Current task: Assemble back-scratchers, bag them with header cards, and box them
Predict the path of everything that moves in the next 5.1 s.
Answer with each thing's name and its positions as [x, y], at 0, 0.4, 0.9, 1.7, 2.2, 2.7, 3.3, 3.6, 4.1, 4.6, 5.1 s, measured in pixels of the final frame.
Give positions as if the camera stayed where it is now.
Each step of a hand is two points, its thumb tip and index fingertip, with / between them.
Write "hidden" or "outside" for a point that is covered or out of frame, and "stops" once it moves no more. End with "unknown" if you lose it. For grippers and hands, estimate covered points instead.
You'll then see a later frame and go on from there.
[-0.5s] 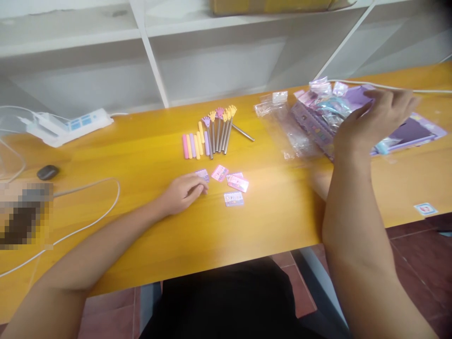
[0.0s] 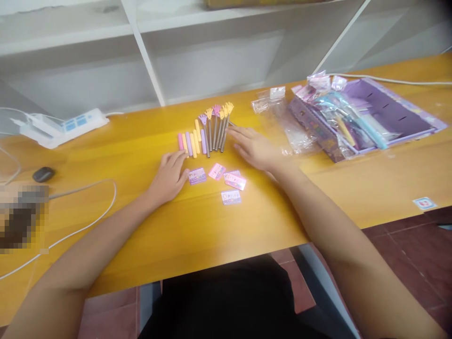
pink-claw telescopic back-scratcher: [215, 127] [215, 127] [219, 126] [227, 127] [244, 101] [241, 156] [250, 148] [246, 151] [245, 153] stops
pink handle grip: [181, 143] [178, 149] [179, 160] [179, 161] [184, 158] [196, 173] [195, 171] [196, 174] [197, 177] [198, 177] [195, 174]
left hand: [187, 170]/[191, 155] [184, 167]/[186, 164] [183, 169]/[182, 167] [175, 168]/[175, 152] [183, 163]/[187, 163] [194, 177]/[204, 165] [192, 177]/[204, 163] [191, 178]/[205, 165] [190, 179]/[203, 169] [192, 182]/[205, 174] [190, 176]/[202, 167]
right hand: [236, 147]/[224, 131] [220, 155]/[213, 148] [221, 150]/[218, 148] [234, 136]/[236, 132] [236, 133]/[231, 128] [240, 134]/[231, 160] [250, 128]/[240, 149] [245, 132]/[235, 152] [242, 135]/[231, 155] [244, 135]/[232, 160] [244, 134]/[234, 165]

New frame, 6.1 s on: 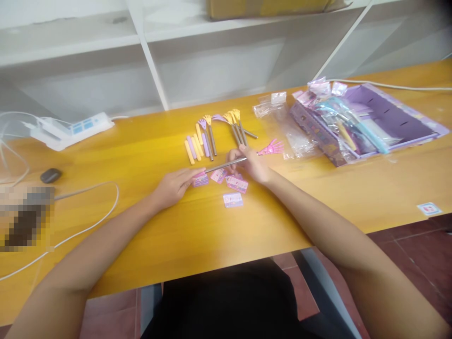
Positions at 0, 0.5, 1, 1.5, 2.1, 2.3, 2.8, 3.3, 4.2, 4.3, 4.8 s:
pink-claw telescopic back-scratcher: [244, 160] [242, 162] [239, 164] [239, 165] [239, 166] [238, 166] [238, 167] [239, 168] [238, 171] stops
right hand: [244, 142]/[235, 169] [240, 144]/[229, 171] [238, 146]/[226, 173] [235, 148]/[224, 174] [232, 151]/[223, 177] [231, 151]/[223, 178] [232, 152]/[222, 180] [230, 154]/[221, 181] [228, 156]/[220, 183] [227, 157]/[220, 184] [224, 162]/[219, 186]

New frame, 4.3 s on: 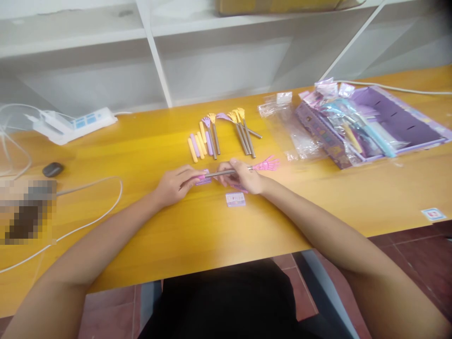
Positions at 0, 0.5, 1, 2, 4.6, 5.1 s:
pink-claw telescopic back-scratcher: [243, 169] [242, 171] [241, 176] [242, 174] [334, 181] [263, 156]
pink handle grip: [198, 178] [198, 179] [200, 182] [203, 181] [206, 190] [204, 182]
left hand: [197, 180]/[205, 174] [197, 181]/[205, 175] [200, 184]/[208, 179] [203, 186]/[210, 181] [209, 193]/[195, 198] [206, 183]/[208, 190]
right hand: [232, 155]/[223, 182] [229, 160]/[222, 185] [225, 165]/[221, 189] [220, 166]/[225, 188] unknown

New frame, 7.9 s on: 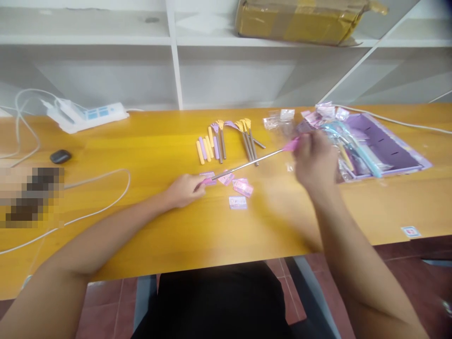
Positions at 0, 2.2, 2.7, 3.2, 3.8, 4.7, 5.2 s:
pink-claw telescopic back-scratcher: [254, 161] [329, 193] [308, 156] [261, 146] [220, 166] [222, 161] [223, 160]
pink handle grip: [205, 182] [205, 189] [205, 184] [197, 180] [196, 179] [198, 175] [200, 175]
left hand: [203, 187]/[197, 190] [199, 193]/[195, 195] [202, 187]/[197, 192] [200, 181]/[191, 185] [199, 180]/[190, 186] [203, 177]/[196, 184] [203, 177]/[197, 184]

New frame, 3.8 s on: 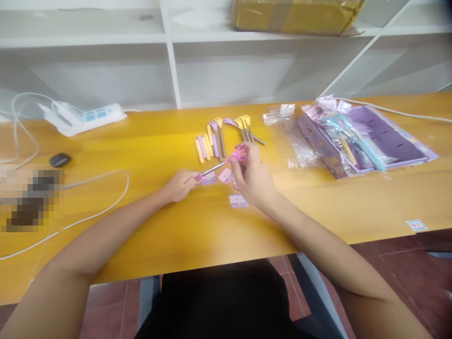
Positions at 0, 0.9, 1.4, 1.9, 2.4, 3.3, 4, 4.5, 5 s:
pink-claw telescopic back-scratcher: [220, 165] [222, 159] [223, 158] [216, 148] [236, 167] [280, 142] [242, 167] [242, 163] [237, 171]
pink handle grip: [196, 178] [198, 174] [199, 174] [197, 167] [214, 179] [257, 171] [266, 173] [265, 171] hidden
clear plastic bag: [297, 141] [295, 133] [295, 135] [358, 91] [181, 183] [199, 168] [178, 158] [183, 154] [185, 153]
left hand: [199, 179]/[190, 185] [203, 176]/[196, 184] [203, 176]/[197, 184] [201, 168]/[204, 162] [219, 193]/[222, 192] [212, 175]/[206, 181] [201, 162]/[195, 169] [204, 164]/[197, 169] [207, 169]/[200, 169]
right hand: [230, 161]/[234, 147] [288, 150]/[302, 142] [301, 151]/[317, 143] [339, 129]/[328, 127] [225, 188]/[228, 186] [275, 144]/[266, 152] [248, 171]/[244, 174] [247, 166]/[246, 171] [243, 175]/[239, 176]

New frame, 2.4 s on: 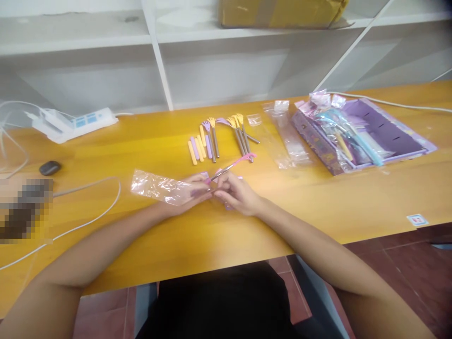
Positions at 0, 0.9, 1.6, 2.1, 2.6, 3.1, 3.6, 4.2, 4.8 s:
pink-claw telescopic back-scratcher: [227, 169] [269, 142] [233, 168] [233, 164] [229, 173] [225, 171] [224, 175] [226, 172] [224, 177]
pink handle grip: [206, 182] [249, 172] [257, 174] [257, 171] hidden hidden hidden hidden hidden
clear plastic bag: [169, 189] [187, 173] [164, 164] [170, 160] [171, 159] [183, 144] [189, 148] [185, 149] [184, 151]
left hand: [211, 197]/[215, 194] [202, 179]/[198, 184] [191, 165]/[186, 172] [194, 167]/[188, 172] [197, 172]/[191, 173] [196, 170]/[192, 162] [196, 168]/[193, 164] [192, 167]/[190, 167] [196, 171]/[191, 169]
right hand: [216, 191]/[220, 189] [264, 145]/[257, 153] [239, 173]/[236, 176] [238, 168]/[238, 172] [235, 176]/[232, 177] [233, 177]/[228, 172] [229, 180]/[224, 175] [232, 179]/[226, 175] [230, 185]/[224, 182]

